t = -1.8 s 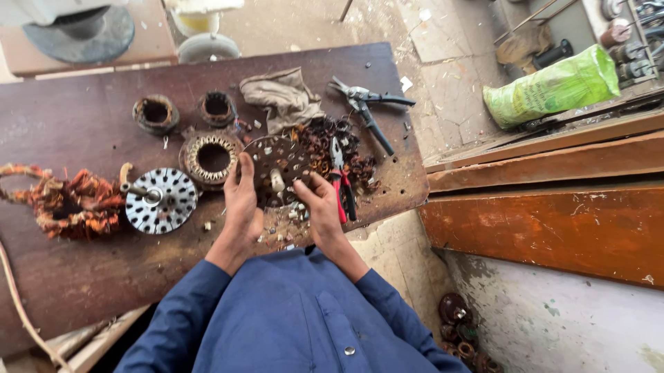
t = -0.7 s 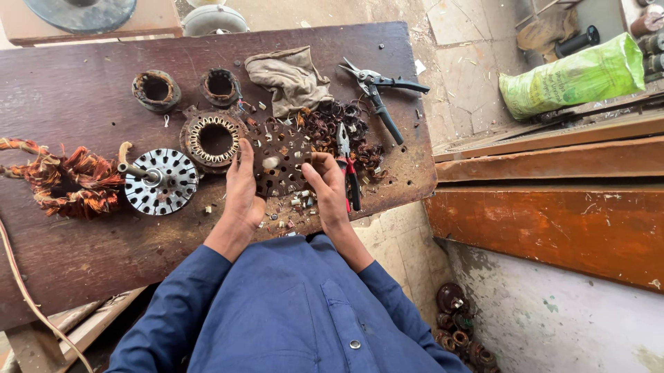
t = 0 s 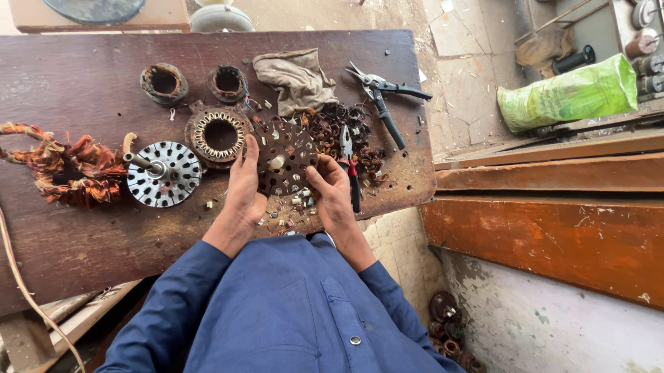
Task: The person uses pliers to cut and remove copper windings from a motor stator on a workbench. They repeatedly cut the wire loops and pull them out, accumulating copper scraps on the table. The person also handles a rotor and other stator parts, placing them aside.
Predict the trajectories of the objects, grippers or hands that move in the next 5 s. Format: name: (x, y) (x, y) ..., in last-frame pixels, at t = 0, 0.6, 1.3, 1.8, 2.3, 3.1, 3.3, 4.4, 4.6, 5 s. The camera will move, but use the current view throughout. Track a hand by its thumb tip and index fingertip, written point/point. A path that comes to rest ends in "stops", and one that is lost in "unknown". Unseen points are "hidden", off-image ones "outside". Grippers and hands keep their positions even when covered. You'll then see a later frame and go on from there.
rusty slotted stator disc with shaft: (281, 157) (269, 149) (273, 150) (275, 152) (278, 152) (273, 147) (275, 147) (272, 147) (263, 140) (270, 157)
red-handled pliers: (349, 166) (349, 166) (349, 166) (349, 166) (349, 166) (349, 166) (349, 166) (345, 158) (344, 156) (406, 187)
left hand: (248, 136)/(265, 134) (226, 138)/(257, 147) (231, 139)/(253, 134) (234, 139)/(253, 141) (236, 141)/(254, 139) (237, 147)/(264, 143) (238, 145)/(262, 142) (232, 139)/(248, 131) (231, 137)/(253, 127) (239, 139)/(267, 129)
right hand: (310, 169)/(311, 158) (298, 177)/(305, 155) (294, 171)/(300, 157) (295, 169)/(291, 164) (292, 175)/(291, 161) (299, 179)/(304, 174) (307, 172)/(309, 168) (328, 189)/(363, 165) (341, 180)/(361, 161) (403, 211)/(390, 193)

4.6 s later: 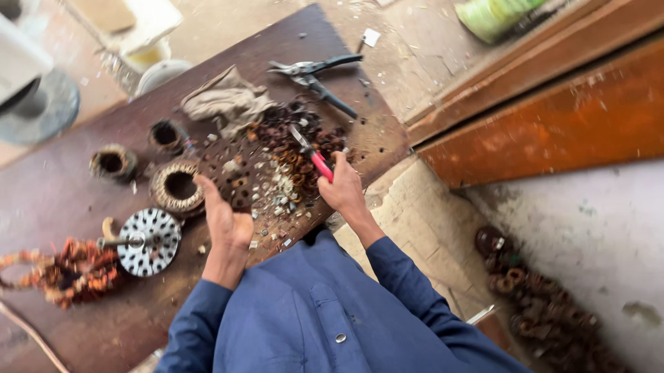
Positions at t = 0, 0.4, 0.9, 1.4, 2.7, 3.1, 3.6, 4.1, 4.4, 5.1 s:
rusty slotted stator disc with shaft: (228, 172) (238, 185) hidden hidden (242, 213) (240, 214) (247, 223) (248, 226) (245, 233) (242, 235)
red-handled pliers: (313, 155) (373, 164) (518, 311) outside hidden hidden hidden hidden hidden hidden
left hand: (195, 181)/(217, 163) (201, 180)/(229, 160) (331, 193)/(331, 176) (313, 222)/(301, 169) (203, 218)/(233, 204) (203, 221)/(232, 208) (211, 224)/(239, 211) (211, 236)/(236, 216) (210, 244)/(232, 225) (212, 252)/(230, 229)
right hand: (321, 179)/(333, 153) (379, 188)/(364, 174) (528, 300)/(529, 294) (558, 356)/(552, 354) (266, 219)/(264, 240) (261, 244)/(255, 240) (265, 254)/(258, 247) (275, 253)/(276, 255) (275, 263)/(273, 260) (277, 261)/(272, 257)

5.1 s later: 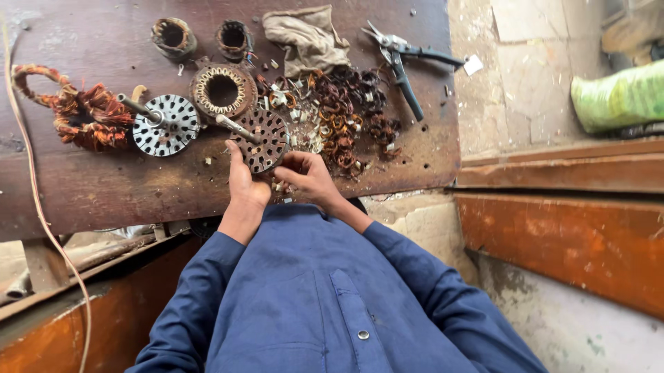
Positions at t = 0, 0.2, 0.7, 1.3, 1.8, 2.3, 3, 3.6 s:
rusty slotted stator disc with shaft: (258, 140) (258, 143) (267, 140) (268, 148) (273, 138) (258, 140) (231, 144) (231, 144)
left hand: (227, 142)/(251, 133) (226, 143)/(236, 135) (241, 142)/(249, 142) (244, 151)/(245, 164) (242, 214)/(237, 227) (264, 134)/(259, 139) (272, 109)/(256, 100) (280, 84)/(269, 80)
right hand: (278, 171)/(275, 167) (288, 167)/(291, 152) (293, 166)/(284, 162) (291, 156)/(285, 148) (344, 104)/(346, 106) (317, 111)/(314, 96) (306, 96)/(300, 90) (313, 73)/(310, 67)

